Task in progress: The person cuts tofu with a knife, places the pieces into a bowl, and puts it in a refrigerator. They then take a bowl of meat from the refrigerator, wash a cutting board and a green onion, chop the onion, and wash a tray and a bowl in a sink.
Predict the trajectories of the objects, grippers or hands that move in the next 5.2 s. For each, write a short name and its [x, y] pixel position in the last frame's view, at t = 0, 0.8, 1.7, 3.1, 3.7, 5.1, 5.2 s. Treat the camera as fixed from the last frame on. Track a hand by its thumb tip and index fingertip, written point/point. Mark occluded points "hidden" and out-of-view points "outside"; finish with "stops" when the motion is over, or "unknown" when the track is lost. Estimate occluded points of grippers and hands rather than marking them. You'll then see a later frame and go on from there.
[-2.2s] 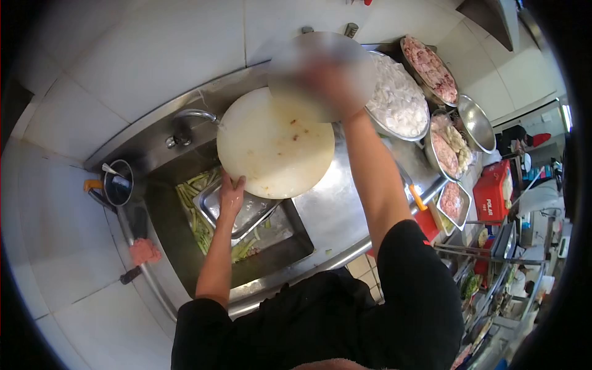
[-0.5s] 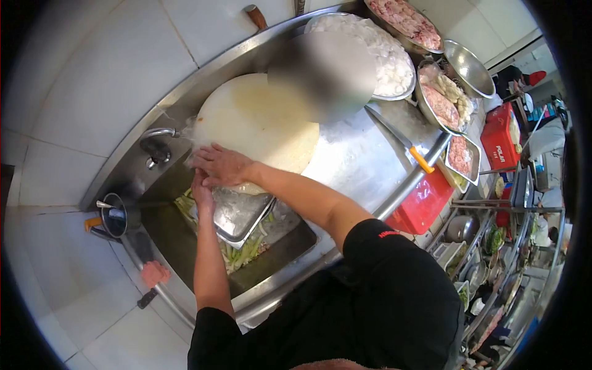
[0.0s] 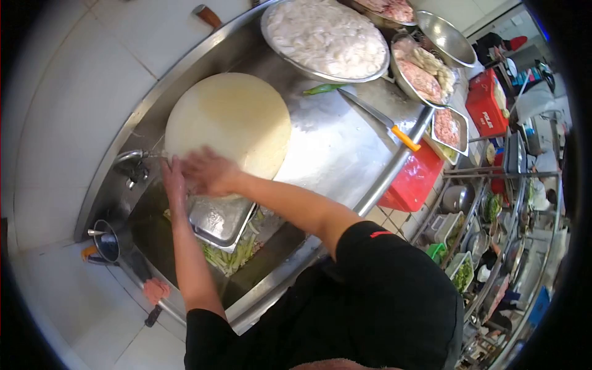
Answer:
round white cutting board: [228, 131] [220, 140] [220, 140] [263, 132] [254, 134] stops
orange-handled knife: [381, 119] [371, 129] [144, 51] [155, 63] stops
green onion: [324, 89] [324, 89] [324, 89] [348, 120] [233, 201] [252, 187] [276, 174]
left hand: [175, 156]/[169, 155] [239, 172]/[215, 160] [199, 208]/[196, 200] [230, 176]/[206, 172] [217, 197]/[220, 175] [155, 190]/[159, 185] [124, 183]/[126, 189]
right hand: [195, 186]/[187, 162] [390, 152]/[395, 148] [155, 86]/[150, 81] [370, 138]/[372, 139] [258, 239]/[246, 226] [235, 181]/[229, 189] [269, 156]/[261, 163]

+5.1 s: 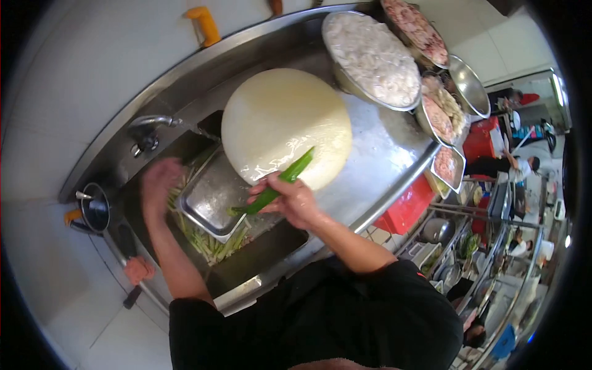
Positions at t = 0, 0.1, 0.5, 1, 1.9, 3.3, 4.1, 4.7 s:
round white cutting board: [287, 129] [287, 129] [287, 129] [286, 131] [307, 151] [314, 148] stops
green onion: [279, 183] [307, 176] [329, 159] [312, 151] hidden [347, 152] [347, 151] [238, 221]
wooden-handled cleaver: [276, 7] [276, 7] [276, 7] [276, 7] [266, 2] [392, 187] [402, 178] [398, 173]
small reddish food scrap: hidden hidden hidden hidden [274, 72] [243, 101] [326, 101] [379, 107]
left hand: [173, 164]/[176, 160] [131, 149]/[130, 156] [133, 149]/[134, 145] [240, 147]/[221, 136] [297, 206]/[267, 192] [249, 102]/[246, 105] [364, 170]/[345, 165] [253, 237]/[252, 230]
right hand: [273, 175]/[262, 181] [314, 158]/[302, 162] [334, 137]/[330, 139] [289, 131]/[299, 104] outside [390, 226]/[392, 226] [400, 210]/[402, 208] [385, 181]/[398, 164]

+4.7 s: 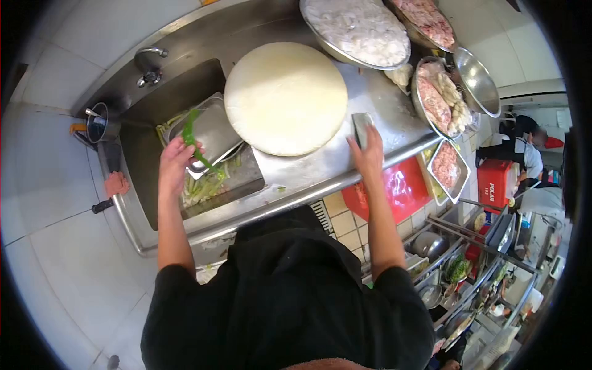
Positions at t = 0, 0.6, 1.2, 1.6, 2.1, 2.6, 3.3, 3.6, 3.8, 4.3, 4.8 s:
green onion: [190, 136] [215, 116] [255, 127] [252, 127] [183, 148] [99, 226] [279, 124] [307, 127] [312, 129] [316, 128] [318, 125]
wooden-handled cleaver: [363, 132] [367, 150] [363, 145] [317, 138] [377, 138] [377, 139] [377, 139] [377, 139] [377, 139] [378, 141] [334, 141]
left hand: [192, 147]/[194, 141] [222, 119]/[218, 113] [262, 131]/[258, 125] [258, 131]/[254, 126] [181, 167]/[180, 157] [93, 247]/[94, 230] [256, 116]/[261, 113] [301, 135]/[304, 131] [302, 139]/[306, 136] [310, 136]/[314, 135] [313, 133]/[315, 132]
right hand: [350, 141]/[368, 127] [294, 135]/[298, 125] [362, 171]/[369, 163] [328, 160]/[331, 170] [367, 159]/[374, 148] [253, 149]/[251, 144] [292, 142]/[293, 128] [313, 133]/[311, 120] [357, 159]/[367, 149] [378, 168]/[384, 162] [346, 176]/[343, 174]

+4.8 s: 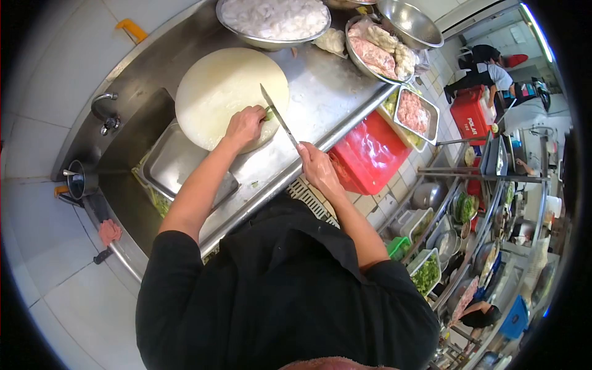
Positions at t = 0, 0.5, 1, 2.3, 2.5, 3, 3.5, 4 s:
green onion: [266, 113] [267, 113] [265, 113] [260, 118] [258, 119] [255, 120] [252, 122] [250, 124]
wooden-handled cleaver: [281, 119] [272, 118] [267, 122] [256, 129] [254, 130] [246, 134] stops
left hand: [261, 120]/[263, 118] [261, 121]/[263, 116] [259, 124]/[259, 121] [247, 132]/[247, 129] [245, 135]/[247, 131] [241, 139]/[241, 136] [237, 145]/[236, 142] [234, 144]/[233, 141]
right hand: [302, 146]/[301, 146] [293, 145]/[294, 146] [288, 148]/[290, 149] [280, 154]/[283, 154] [277, 156]/[281, 156] [272, 160]/[276, 160] [270, 165]/[274, 162] [270, 158]/[272, 159]

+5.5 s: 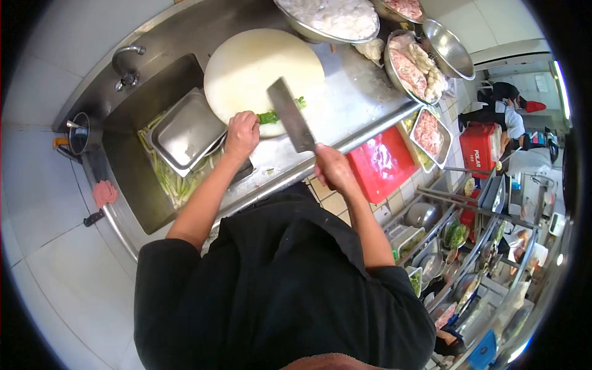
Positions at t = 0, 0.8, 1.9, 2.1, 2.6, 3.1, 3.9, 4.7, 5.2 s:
green onion: [270, 117] [250, 94] [286, 163] [387, 191] [440, 241] [445, 243] hidden hidden hidden
wooden-handled cleaver: [292, 117] [277, 113] [283, 80] stops
steel mixing bowl with white residue: hidden hidden [431, 267] [431, 267] [431, 267] [431, 267] hidden [425, 272] [435, 249]
small batch of white fish slices: hidden hidden [429, 265] [429, 265] [429, 265] [429, 265] hidden [423, 270] [434, 252]
left hand: [257, 127]/[256, 121] [241, 81]/[247, 76] [289, 146]/[296, 144] [389, 184]/[394, 180] [448, 239]/[451, 242] [417, 200]/[416, 196] [391, 217]/[383, 214] [398, 195]/[392, 193] [378, 218]/[372, 212]
right hand: [320, 147]/[317, 166] [305, 144]/[296, 153] [332, 138]/[321, 142] [404, 184]/[396, 185] [441, 232]/[442, 230] [449, 241]/[449, 240] [452, 219]/[446, 217] [415, 266]/[416, 261] [426, 246]/[424, 243]

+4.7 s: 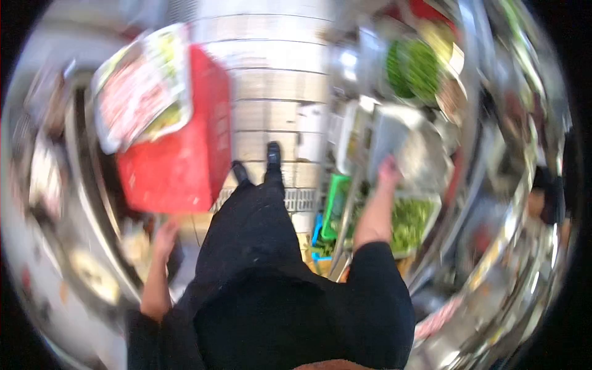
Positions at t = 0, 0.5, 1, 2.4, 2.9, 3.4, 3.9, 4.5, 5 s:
steel mixing bowl with white residue: [423, 162] [392, 137] [160, 198] [41, 307] [38, 298] [38, 304] hidden hidden [80, 329]
small batch of white fish slices: [418, 159] [395, 141] [163, 196] [42, 294] [44, 288] [42, 263] [48, 271] stops
left hand: [176, 227]/[176, 223] [191, 262]/[188, 256] [130, 297]/[123, 281] unknown
right hand: [397, 164]/[394, 155] [368, 150]/[364, 143] [192, 231]/[189, 218] [48, 288]/[39, 280] [38, 286]/[34, 280] [48, 269]/[46, 265] [42, 270]/[37, 266] [47, 262]/[45, 259] [41, 254]/[41, 253]

